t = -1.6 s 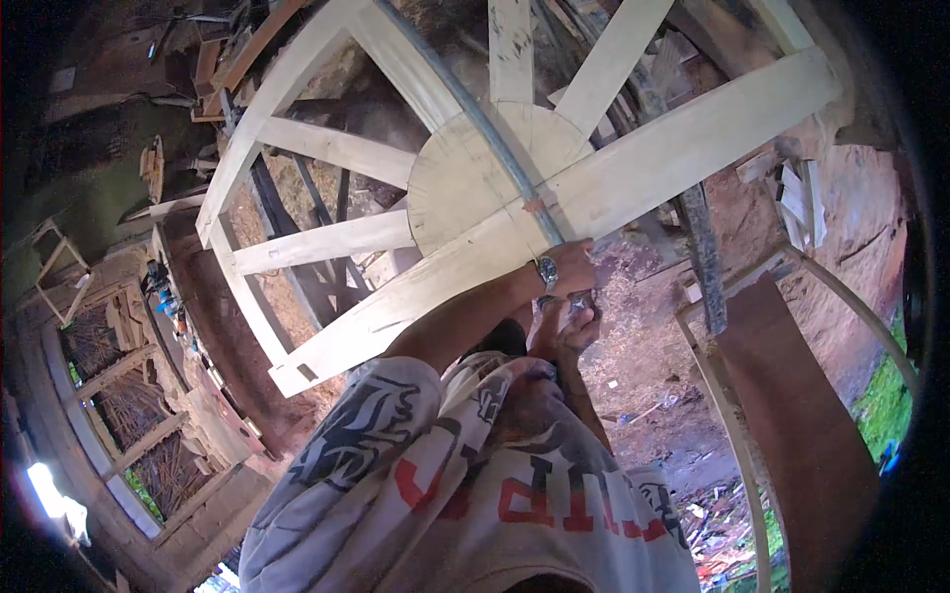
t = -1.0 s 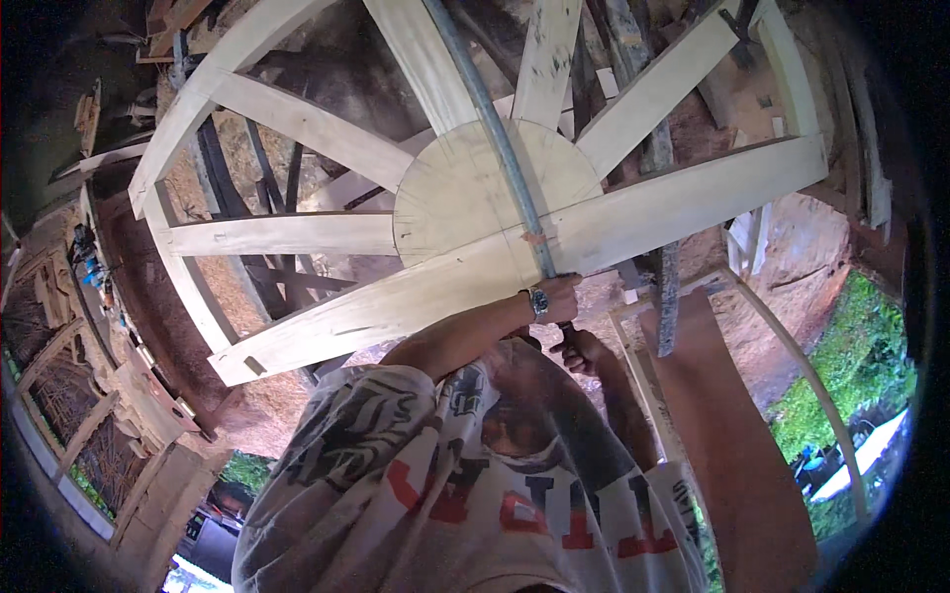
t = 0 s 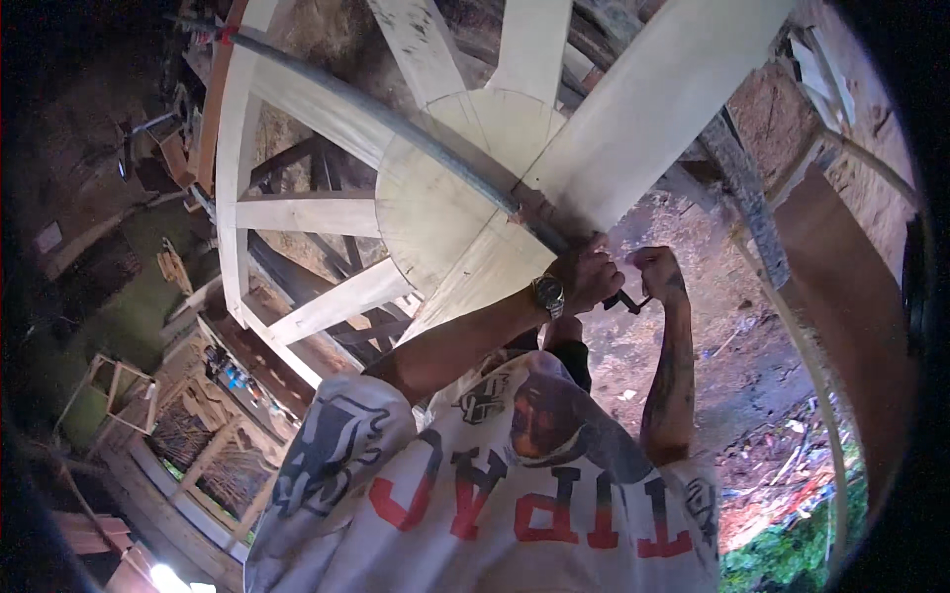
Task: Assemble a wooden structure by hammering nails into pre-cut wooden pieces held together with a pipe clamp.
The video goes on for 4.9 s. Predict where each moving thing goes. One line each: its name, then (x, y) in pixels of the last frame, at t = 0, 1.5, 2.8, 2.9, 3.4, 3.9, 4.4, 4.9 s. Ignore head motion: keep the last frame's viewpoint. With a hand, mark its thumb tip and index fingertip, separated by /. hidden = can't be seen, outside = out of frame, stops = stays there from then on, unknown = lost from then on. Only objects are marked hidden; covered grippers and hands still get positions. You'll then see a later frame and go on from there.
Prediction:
metal pipe clamp with red jaws: (408, 130) (498, 147) (429, 157) (429, 156) (443, 147) (405, 123) (417, 126) (429, 106)
left hand: (599, 285)/(598, 282) (656, 279)/(663, 280) (611, 303)/(602, 307) (614, 300)/(605, 302) (602, 300)/(606, 281) (609, 287)/(606, 275) (595, 288)/(598, 278) (615, 287)/(617, 273)
right hand: (641, 252)/(632, 257) (668, 334)/(670, 350) (647, 253)/(657, 274) (645, 254)/(658, 276) (640, 242)/(646, 261) (617, 306)/(636, 277) (628, 288)/(636, 278) (648, 288)/(631, 303)

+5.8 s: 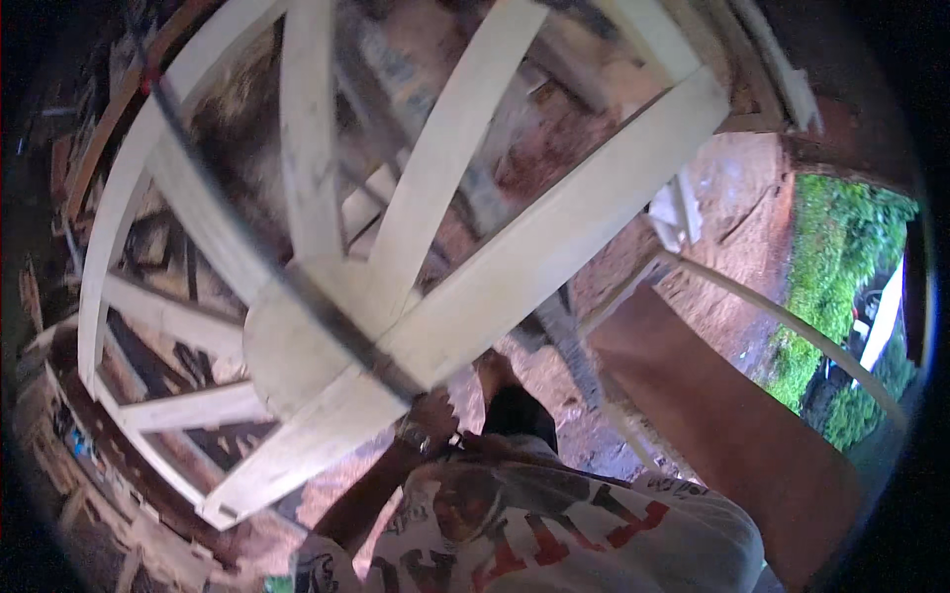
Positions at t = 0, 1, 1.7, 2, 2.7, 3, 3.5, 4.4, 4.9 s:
claw hammer with dark handle: hidden (569, 5) (430, 285) (422, 286) (349, 224) (327, 248) (322, 248) (344, 224) (338, 215)
left hand: (450, 418)/(453, 409) (312, 234)/(248, 234) (311, 225)/(248, 228) (313, 227)/(252, 229) (254, 285)/(256, 282) (250, 283)/(258, 282) (256, 284)/(259, 280) (254, 283)/(260, 281) (251, 296)/(241, 280)
right hand: (490, 419)/(491, 413) (561, 9)/(566, 0) (417, 219)/(405, 234) (425, 209)/(414, 229) (311, 192)/(315, 201) (284, 222)/(294, 237) (280, 224)/(292, 238) (310, 178)/(317, 193) (306, 171)/(316, 185)

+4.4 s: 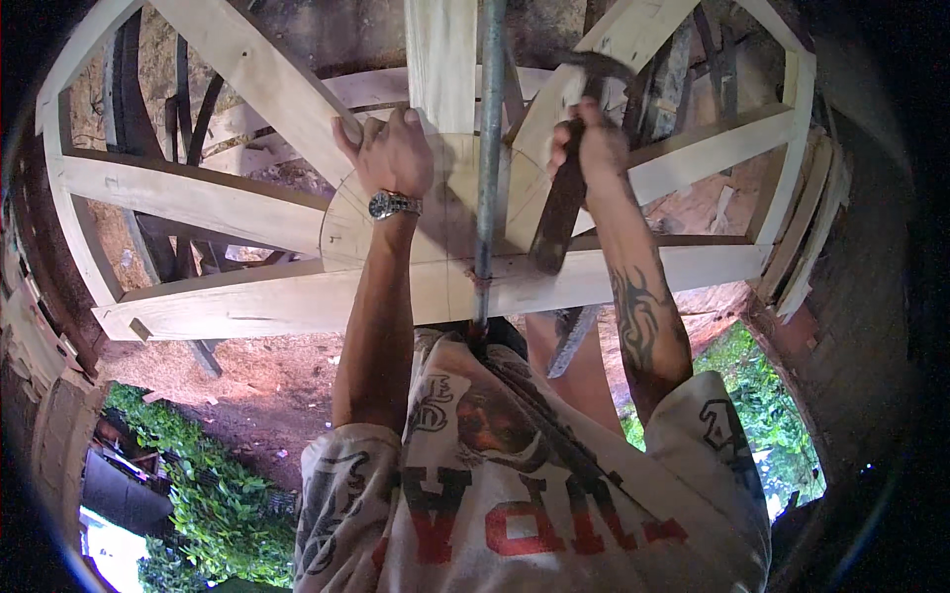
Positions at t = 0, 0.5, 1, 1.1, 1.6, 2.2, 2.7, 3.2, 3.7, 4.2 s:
claw hammer with dark handle: (573, 160) (589, 159) (575, 184) (539, 184) (504, 179) (540, 177) (536, 191) (592, 281) (528, 264) (460, 174)
left hand: (409, 112)/(401, 109) (389, 120)/(388, 94) (404, 120)/(398, 95) (417, 113)/(402, 99) (418, 113)/(399, 114) (420, 111)/(405, 110) (416, 112)/(401, 108) (454, 129)/(407, 85) (408, 221)/(374, 182) (377, 212)/(346, 176)
right hand: (580, 100)/(568, 112) (600, 103)/(587, 115) (576, 126)/(561, 140) (533, 120)/(518, 136) (559, 108)/(550, 118) (535, 118)/(527, 137) (514, 131)/(509, 155) (597, 237)/(589, 245) (523, 216)/(522, 228) (414, 130)/(431, 143)

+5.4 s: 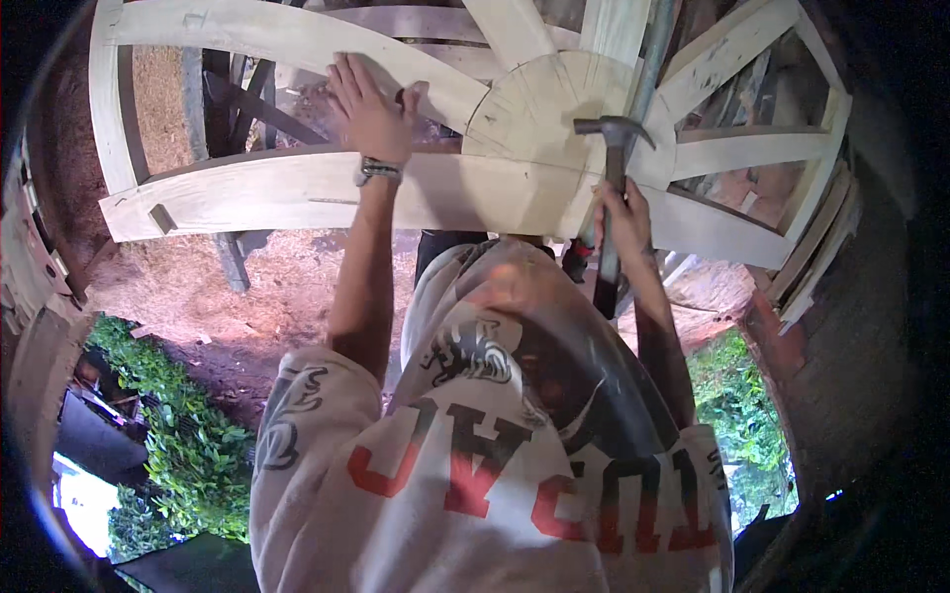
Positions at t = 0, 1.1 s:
claw hammer with dark handle: (613, 212) (577, 285)
left hand: (420, 89)/(361, 51) (413, 92)/(413, 86)
right hand: (601, 179)/(602, 186) (577, 270)/(580, 261)

